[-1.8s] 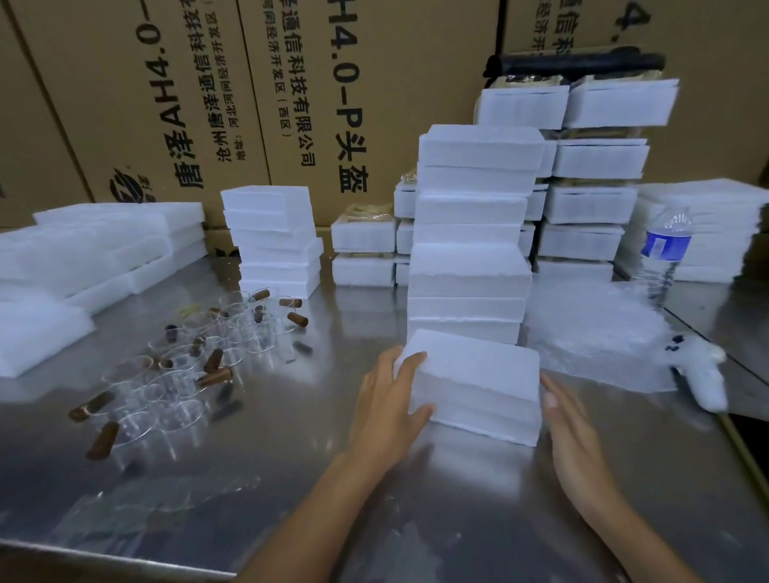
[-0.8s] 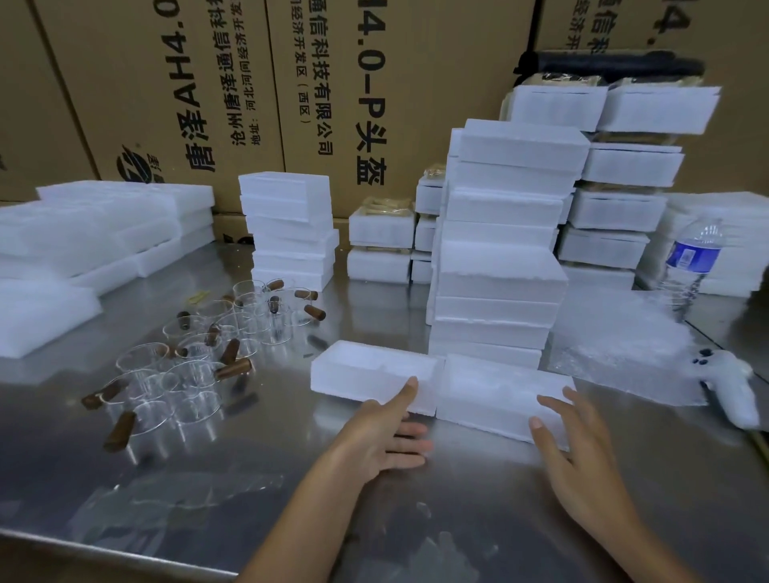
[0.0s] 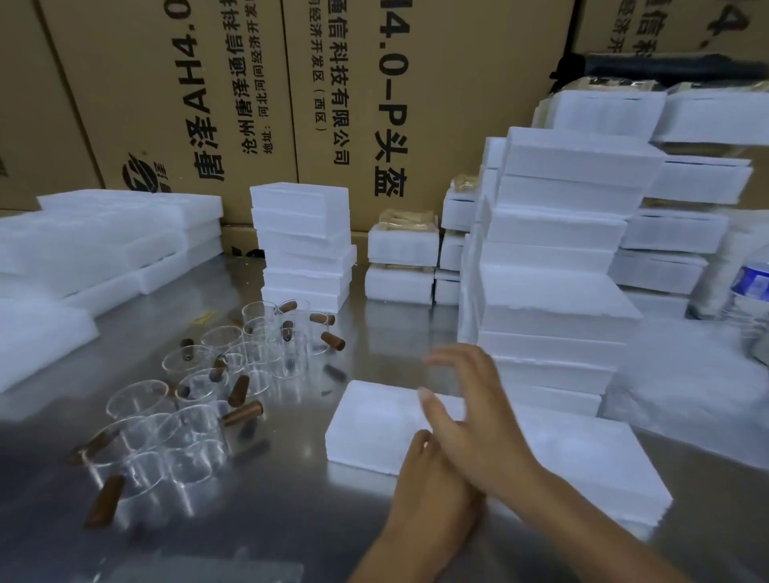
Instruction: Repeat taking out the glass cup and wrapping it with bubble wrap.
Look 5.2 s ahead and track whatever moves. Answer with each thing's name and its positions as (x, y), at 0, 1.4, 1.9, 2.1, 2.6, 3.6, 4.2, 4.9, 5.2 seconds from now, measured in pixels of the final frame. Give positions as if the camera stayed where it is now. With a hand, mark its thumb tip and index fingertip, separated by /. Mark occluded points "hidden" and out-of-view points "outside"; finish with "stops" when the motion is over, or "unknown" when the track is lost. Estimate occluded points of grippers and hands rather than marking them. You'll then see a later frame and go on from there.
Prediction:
glass cup with wooden handle: (310, 349) hidden (502, 375) (506, 383) (473, 390) (422, 367) (509, 399) (619, 363) (617, 360)
bubble wrap bag: hidden hidden hidden hidden (706, 387) (592, 438) (593, 453) (569, 480) (564, 483)

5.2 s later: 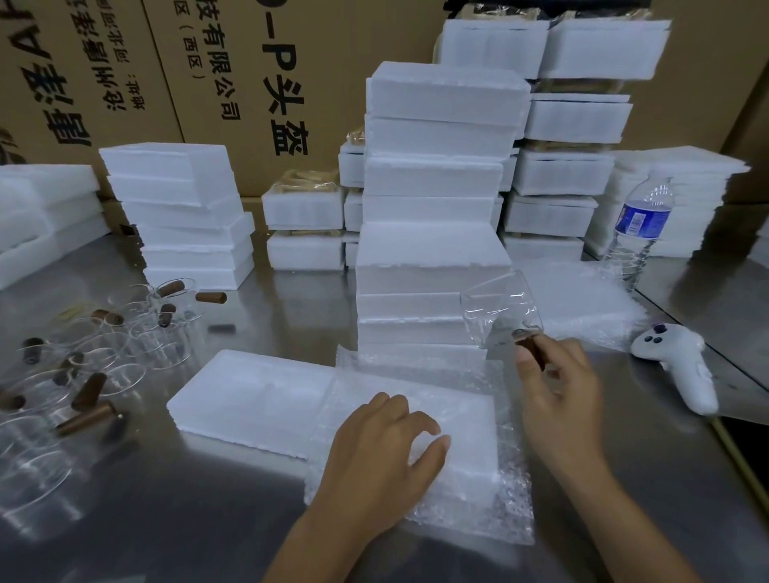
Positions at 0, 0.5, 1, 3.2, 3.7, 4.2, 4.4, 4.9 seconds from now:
glass cup with wooden handle: (501, 309) (518, 303) (500, 330) hidden (408, 385) (356, 381) (328, 381) (388, 386)
bubble wrap bag: (427, 442) (423, 400) (400, 355) (445, 396) (456, 415) (392, 367) (359, 331) (432, 338)
left hand: (451, 433)/(443, 432) (423, 410)/(413, 419) (367, 374)/(368, 376) (386, 364)/(381, 354) (411, 404)/(409, 359) (347, 393)/(366, 351) (310, 388)/(330, 335) (386, 383)/(389, 338)

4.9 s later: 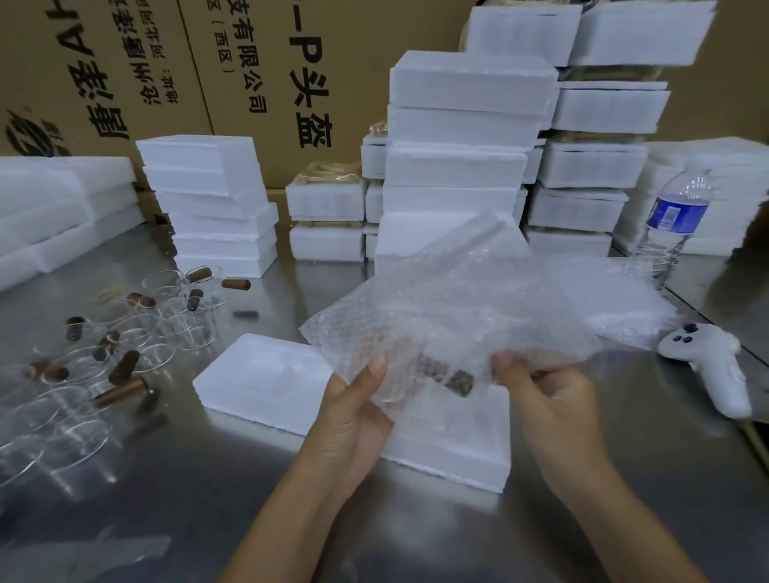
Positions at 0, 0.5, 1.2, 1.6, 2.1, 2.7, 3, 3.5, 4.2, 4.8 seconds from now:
glass cup with wooden handle: (402, 370) (383, 356) (393, 372) (386, 362) (397, 376) (424, 379) (436, 385) (424, 382) (435, 383) (433, 392)
bubble wrap bag: (447, 325) (426, 300) (434, 331) (431, 323) (446, 328) (484, 326) (477, 333) (464, 332) (450, 342) (441, 382)
left hand: (400, 366)/(405, 324) (365, 352)/(390, 321) (382, 365)/(398, 316) (386, 358)/(375, 314) (397, 356)/(397, 320) (383, 370)/(368, 311) (456, 436)/(428, 345) (431, 389)/(418, 331) (463, 409)/(432, 339) (469, 423)/(442, 360)
right hand: (488, 353)/(489, 365) (480, 301)/(468, 324) (474, 315)/(449, 334) (454, 319)/(443, 346) (432, 370)/(422, 345) (471, 353)/(458, 359) (485, 341)/(477, 354) (508, 340)/(507, 332) (462, 352)/(446, 349) (443, 381)/(458, 357)

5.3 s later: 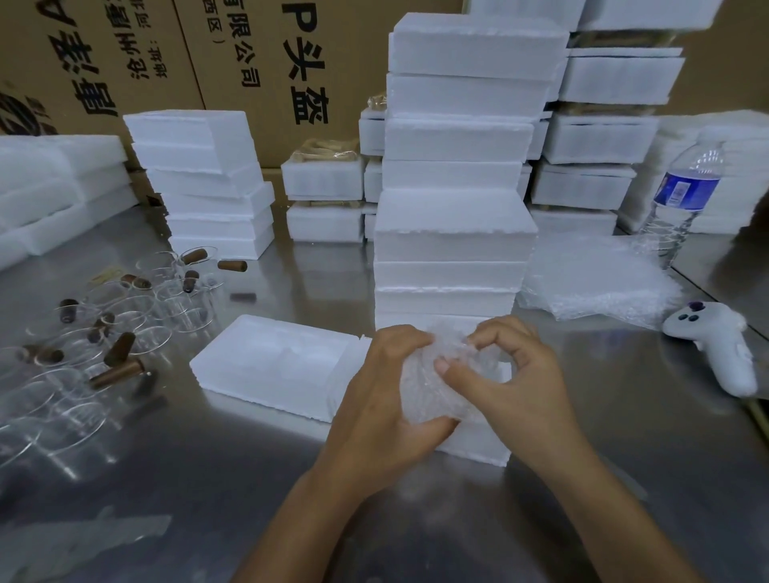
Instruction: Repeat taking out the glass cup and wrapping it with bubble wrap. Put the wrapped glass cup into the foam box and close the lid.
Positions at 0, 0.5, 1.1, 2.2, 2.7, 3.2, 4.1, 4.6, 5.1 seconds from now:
white foam box lid: (274, 365) (274, 365) (274, 365) (274, 365) (271, 361) (337, 230) (441, 346) (444, 354) (442, 361)
white foam box base: (469, 439) (469, 439) (469, 439) (469, 439) (469, 439) (469, 439) (469, 439) (469, 439) (433, 424)
glass cup with wooden handle: (440, 379) (442, 379) (416, 357) (418, 370) (417, 369) (417, 369) hidden hidden hidden
bubble wrap bag: (445, 373) (449, 376) (422, 356) (422, 369) (414, 366) (414, 366) hidden hidden hidden
left hand: (471, 412)/(435, 329) (470, 416)/(435, 353) (436, 372)/(381, 298) (396, 366)/(380, 322) (326, 371)/(323, 362) (199, 228)/(231, 218) (331, 320)/(355, 312) (369, 340)/(367, 315) (378, 340)/(369, 308)
right hand: (432, 365)/(456, 358) (428, 370)/(442, 338) (474, 330)/(462, 325) (450, 363)/(456, 347) (503, 345)/(494, 323) (515, 307)/(520, 293) (502, 329)/(493, 326) (491, 334)/(492, 333) (486, 339)/(490, 339)

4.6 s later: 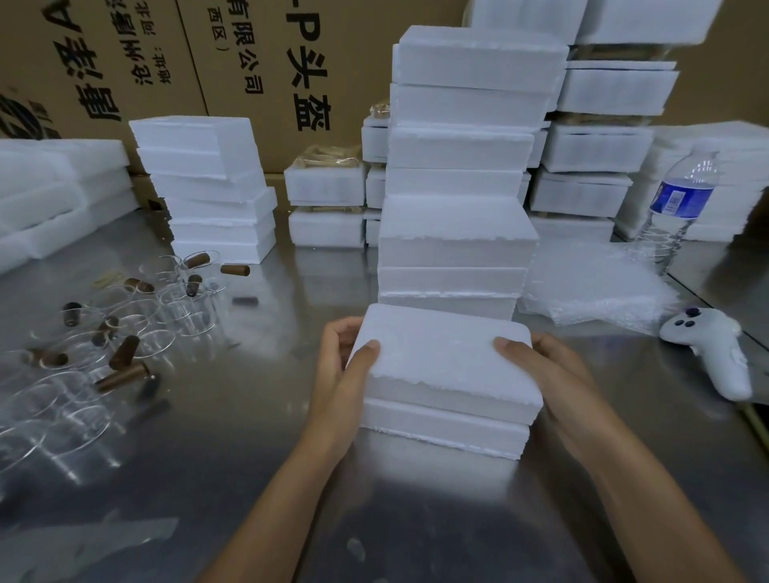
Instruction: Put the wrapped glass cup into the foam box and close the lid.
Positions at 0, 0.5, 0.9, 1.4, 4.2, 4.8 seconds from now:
white foam box lid: (447, 358) (444, 366) (427, 362) (501, 114) (485, 160) (485, 160)
white foam box base: (442, 429) (439, 427) (429, 430) (497, 185) (476, 213) (476, 213)
white foam box lid: (192, 132) (192, 132) (192, 132) (192, 132) hidden (366, 324)
white foam box base: (197, 162) (197, 162) (197, 162) (197, 162) hidden (326, 390)
left hand: (375, 344)/(372, 319) (383, 344)/(373, 312) (341, 339)/(356, 334) (395, 77)/(390, 113) unknown
right hand: (493, 339)/(494, 338) (489, 344)/(492, 344) (481, 355)/(476, 354) (584, 112)/(582, 116) unknown

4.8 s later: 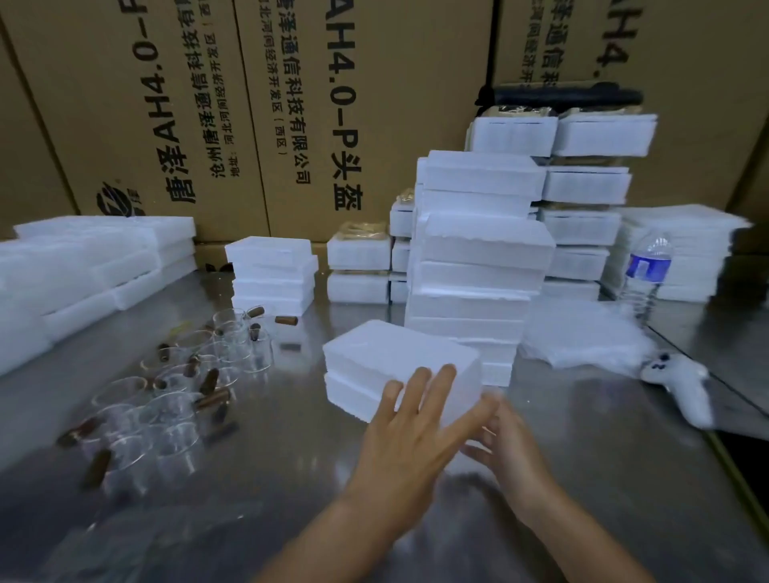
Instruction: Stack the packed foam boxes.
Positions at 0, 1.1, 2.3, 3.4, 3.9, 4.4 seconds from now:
white foam box lid: (402, 357) (479, 401) (343, 403) (318, 421) stops
white foam box base: (379, 399) (490, 461) (478, 425) (478, 415) stops
left hand: (418, 503)/(479, 404) (449, 413)/(458, 373) (363, 394)/(349, 417) unknown
right hand: (486, 391)/(461, 393) (545, 402)/(525, 400) (513, 411)/(526, 402) unknown

